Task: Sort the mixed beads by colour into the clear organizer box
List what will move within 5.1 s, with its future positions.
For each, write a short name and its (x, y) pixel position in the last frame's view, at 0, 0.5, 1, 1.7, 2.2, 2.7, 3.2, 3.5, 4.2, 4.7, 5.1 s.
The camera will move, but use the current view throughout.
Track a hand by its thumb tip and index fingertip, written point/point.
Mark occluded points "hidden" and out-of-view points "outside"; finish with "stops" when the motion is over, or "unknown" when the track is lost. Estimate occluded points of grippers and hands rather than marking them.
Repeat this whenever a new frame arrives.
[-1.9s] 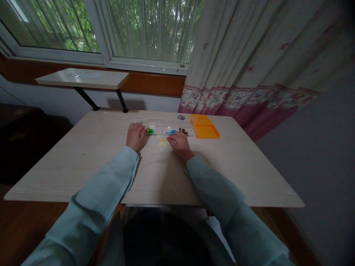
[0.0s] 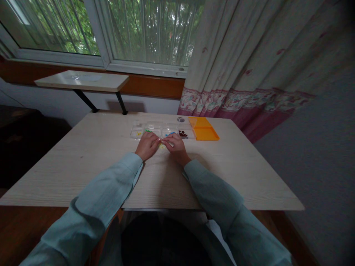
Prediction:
yellow bead: (160, 140) (157, 139) (155, 136) (140, 131) hidden hidden hidden hidden hidden hidden hidden
left hand: (160, 140)/(160, 143) (157, 137)/(156, 141) (153, 135)/(153, 138) (139, 129)/(139, 130) (137, 127)/(137, 129) (136, 127)/(137, 129) (137, 128)/(137, 129) (136, 128)/(137, 129) (137, 128)/(136, 130) (136, 129)/(135, 130) (153, 135)/(154, 135)
right hand: (162, 141)/(161, 141) (166, 141)/(164, 140) (164, 147)/(163, 147) (163, 143)/(160, 142) (167, 143)/(164, 143) (167, 144)/(165, 143) (167, 142)/(167, 143) (167, 142)/(167, 143) (167, 142)/(166, 143) (169, 137)/(168, 138) (166, 137)/(166, 139)

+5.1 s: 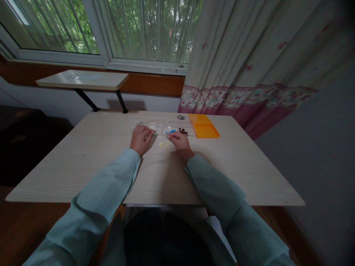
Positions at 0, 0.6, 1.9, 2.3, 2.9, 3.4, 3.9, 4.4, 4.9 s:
yellow bead: hidden (163, 140) (143, 129) (143, 128) (141, 128) hidden hidden hidden hidden
left hand: (153, 133)/(155, 133) (164, 141)/(164, 134) (142, 128)/(142, 128) (142, 128)/(142, 128) (140, 127)/(140, 127) (139, 128)/(138, 128) (138, 128)/(139, 128) (165, 140)/(165, 135) (163, 139)/(163, 138)
right hand: (167, 135)/(166, 137) (165, 137)/(163, 138) (170, 141)/(170, 143) (169, 141)/(171, 142) (171, 141)/(171, 143) (170, 141)/(171, 142) (170, 137)/(170, 139) (166, 137)/(165, 138) unknown

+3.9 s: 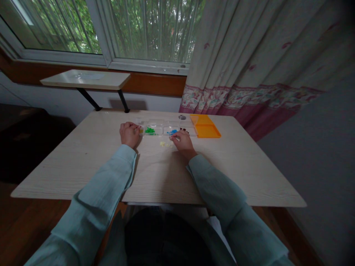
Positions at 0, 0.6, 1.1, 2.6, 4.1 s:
yellow bead: hidden hidden (165, 139) (139, 126) hidden
left hand: (140, 127)/(140, 128) (166, 140)/(166, 134) (164, 139)/(164, 137) (139, 125)/(139, 129) (164, 138)/(168, 135)

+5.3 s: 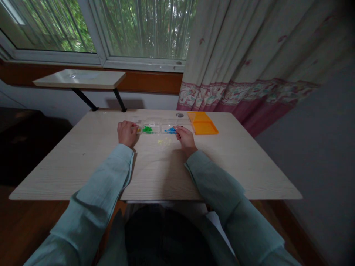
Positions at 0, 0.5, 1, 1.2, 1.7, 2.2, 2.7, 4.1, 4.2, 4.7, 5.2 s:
pale bead: hidden hidden hidden hidden hidden hidden hidden hidden hidden (160, 137) (173, 131)
left hand: (137, 126)/(136, 127) (136, 126)/(136, 127) (137, 125)/(137, 126) (143, 127)/(143, 128) (161, 144)/(161, 139) (159, 144)/(160, 143) (158, 140)/(157, 139) (156, 135)/(155, 140) (157, 135)/(156, 140) (158, 136)/(158, 140) (160, 145)/(158, 140)

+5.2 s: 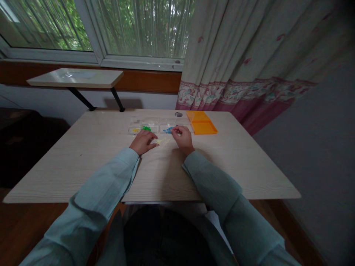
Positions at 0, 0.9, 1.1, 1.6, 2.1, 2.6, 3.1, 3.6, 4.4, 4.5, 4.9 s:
pale bead: (172, 131) (199, 130) hidden hidden hidden hidden hidden hidden hidden hidden hidden
pale bead: hidden hidden hidden hidden (165, 134) (186, 126) (199, 127) (199, 126) hidden hidden hidden
left hand: (158, 145)/(157, 139) (160, 140)/(157, 141) (160, 136)/(159, 137) (164, 131)/(163, 128) (164, 132)/(162, 129) (159, 131)/(161, 130) (157, 131)/(159, 130) (157, 136)/(160, 135) (160, 141)/(161, 141) (162, 141)/(161, 141) (162, 138)/(161, 139)
right hand: (173, 130)/(172, 131) (201, 126)/(202, 128) (202, 124)/(202, 126) (166, 134)/(165, 132) (166, 135)/(163, 134) (187, 125)/(186, 126) (201, 127)/(201, 126) (203, 124)/(201, 125) (186, 126)/(184, 126) (178, 129)/(176, 130) (167, 137)/(164, 136)

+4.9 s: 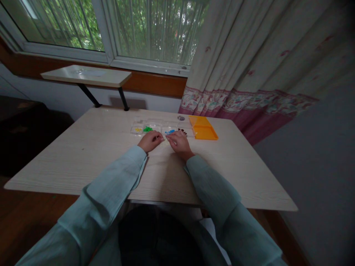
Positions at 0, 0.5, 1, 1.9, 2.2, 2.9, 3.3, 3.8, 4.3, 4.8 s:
pale bead: hidden (165, 136) (172, 135) hidden hidden hidden hidden hidden hidden hidden
pale bead: hidden hidden hidden hidden hidden (169, 135) (198, 127) (202, 131) hidden hidden
left hand: (163, 140)/(162, 140) (165, 138)/(162, 139) (164, 139)/(162, 137) (160, 133)/(158, 130) (162, 135)/(161, 131) (161, 137)/(160, 136) (156, 147)/(147, 144) (163, 142)/(159, 145) (163, 133)/(162, 140) (162, 133)/(162, 139)
right hand: (168, 139)/(165, 137) (167, 139)/(163, 135) (174, 135)/(173, 135) (197, 132)/(196, 129) (167, 139)/(166, 136) (170, 136)/(169, 136) (200, 127)/(198, 127) (206, 130)/(205, 130) (198, 129)/(196, 129) (165, 140)/(163, 134)

